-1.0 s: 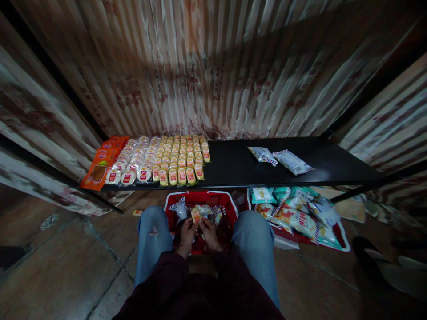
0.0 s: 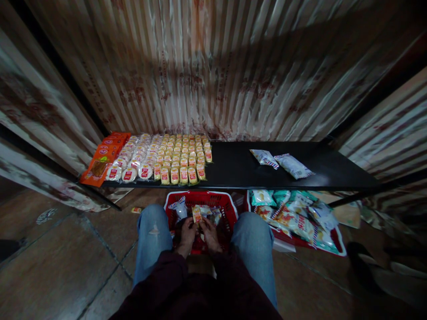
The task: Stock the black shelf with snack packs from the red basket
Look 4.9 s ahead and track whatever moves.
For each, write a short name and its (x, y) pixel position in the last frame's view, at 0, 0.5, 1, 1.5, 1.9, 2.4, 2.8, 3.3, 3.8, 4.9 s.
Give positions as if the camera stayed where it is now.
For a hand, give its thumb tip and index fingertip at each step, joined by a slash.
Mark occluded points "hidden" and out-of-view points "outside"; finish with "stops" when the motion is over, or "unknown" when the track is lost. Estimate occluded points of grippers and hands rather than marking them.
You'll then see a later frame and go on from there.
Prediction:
small yellow snack pack with red label: (197, 215) (198, 214) (199, 214) (199, 214) (199, 215) (202, 213) (205, 210) (206, 209) (207, 206) (216, 192)
left hand: (200, 221)/(197, 219) (199, 222)/(197, 218) (198, 222)/(198, 218) (198, 222)/(197, 219) (198, 222)/(197, 220) (199, 222)/(199, 217) (204, 217)/(200, 212) (205, 216)/(205, 210) (205, 213)/(205, 207) (210, 202)/(213, 193)
right hand: (201, 221)/(199, 217) (202, 219)/(201, 216) (203, 219)/(202, 216) (204, 219)/(202, 216) (204, 219)/(202, 214) (206, 217)/(204, 213) (209, 215)/(208, 211) (212, 215)/(209, 209) (212, 212)/(212, 206) (220, 199)/(217, 194)

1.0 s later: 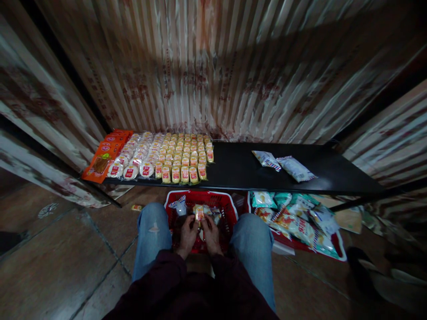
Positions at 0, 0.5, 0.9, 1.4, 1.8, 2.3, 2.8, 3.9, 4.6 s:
small yellow snack pack with red label: (199, 213) (199, 214) (199, 214) (201, 213) (205, 210) (206, 209) (207, 206) (216, 193) (218, 171)
left hand: (198, 221)/(197, 218) (198, 222)/(197, 219) (198, 222)/(196, 220) (199, 221)/(199, 217) (203, 217)/(200, 212) (205, 216)/(205, 210) (205, 213)/(206, 207) (211, 202)/(214, 193) (214, 185)/(216, 174)
right hand: (203, 219)/(202, 215) (204, 218)/(202, 216) (204, 219)/(202, 214) (206, 217)/(204, 212) (209, 215)/(208, 211) (212, 215)/(209, 208) (213, 212)/(212, 206) (221, 199)/(218, 194) (222, 176)/(221, 173)

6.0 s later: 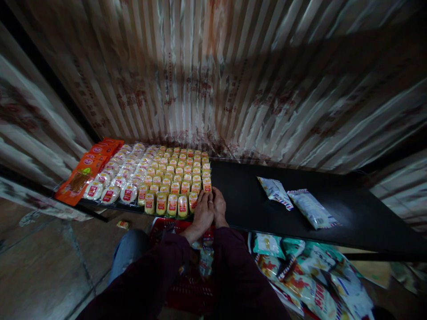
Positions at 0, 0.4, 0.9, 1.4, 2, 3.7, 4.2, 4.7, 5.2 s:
left hand: (210, 201)/(211, 192) (211, 201)/(212, 193) (210, 201)/(210, 191) (210, 199)/(208, 190) (210, 202)/(210, 192) (181, 286)/(184, 286) (180, 283)/(186, 279) (182, 271)/(184, 265) (183, 270)/(182, 266)
right hand: (211, 194)/(210, 188) (212, 195)/(213, 188) (210, 194)/(210, 185) (217, 180)/(214, 176) (218, 179)/(215, 176) unknown

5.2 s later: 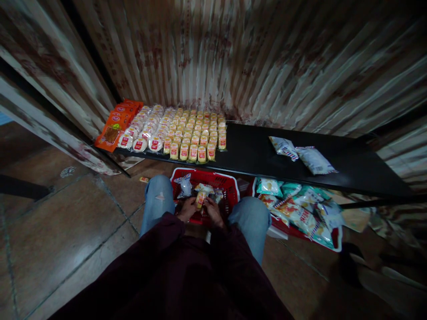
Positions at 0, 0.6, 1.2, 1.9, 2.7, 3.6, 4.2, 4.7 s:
left hand: (201, 203)/(200, 201) (200, 201)/(197, 198) (201, 201)/(199, 197) (195, 198)/(197, 197) (196, 195)/(196, 196) (200, 203)/(198, 199) stops

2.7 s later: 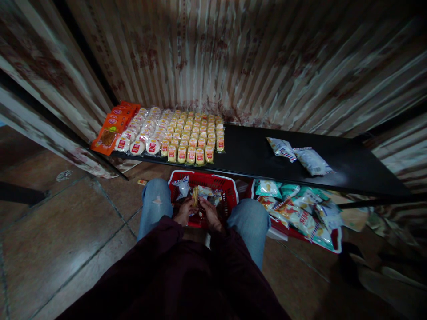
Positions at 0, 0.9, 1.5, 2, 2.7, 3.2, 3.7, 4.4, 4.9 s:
small yellow snack pack with red label: (195, 199) (201, 199) (199, 197) (200, 197) (202, 199) (204, 198) (206, 195) (214, 188) (221, 180)
left hand: (195, 198)/(194, 199) (199, 206)/(197, 201) (200, 204)/(196, 199) (200, 205)/(197, 200) (200, 208)/(199, 201) (200, 207)/(201, 200) (201, 204)/(203, 198) (207, 197)/(209, 191) (213, 191)/(217, 184)

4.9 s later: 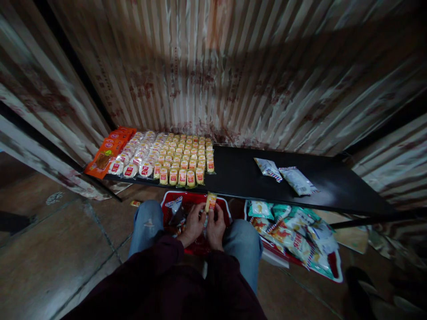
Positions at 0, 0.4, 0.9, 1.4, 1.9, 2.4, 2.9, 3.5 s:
small yellow snack pack with red label: (211, 203) (215, 188) (215, 179) (212, 173) stops
left hand: (203, 214)/(207, 206) (206, 203)/(211, 194) (211, 194)/(215, 186) (213, 185)/(215, 180) (213, 181)/(215, 178) (214, 181)/(216, 177) (214, 180)/(214, 175) (212, 196)/(214, 191)
right hand: (213, 210)/(214, 204) (217, 195)/(218, 190) (217, 184)/(218, 180) (216, 179)/(215, 176) (214, 179)/(214, 174) (215, 179)/(214, 174) (214, 174)/(213, 171) (216, 191)/(213, 187)

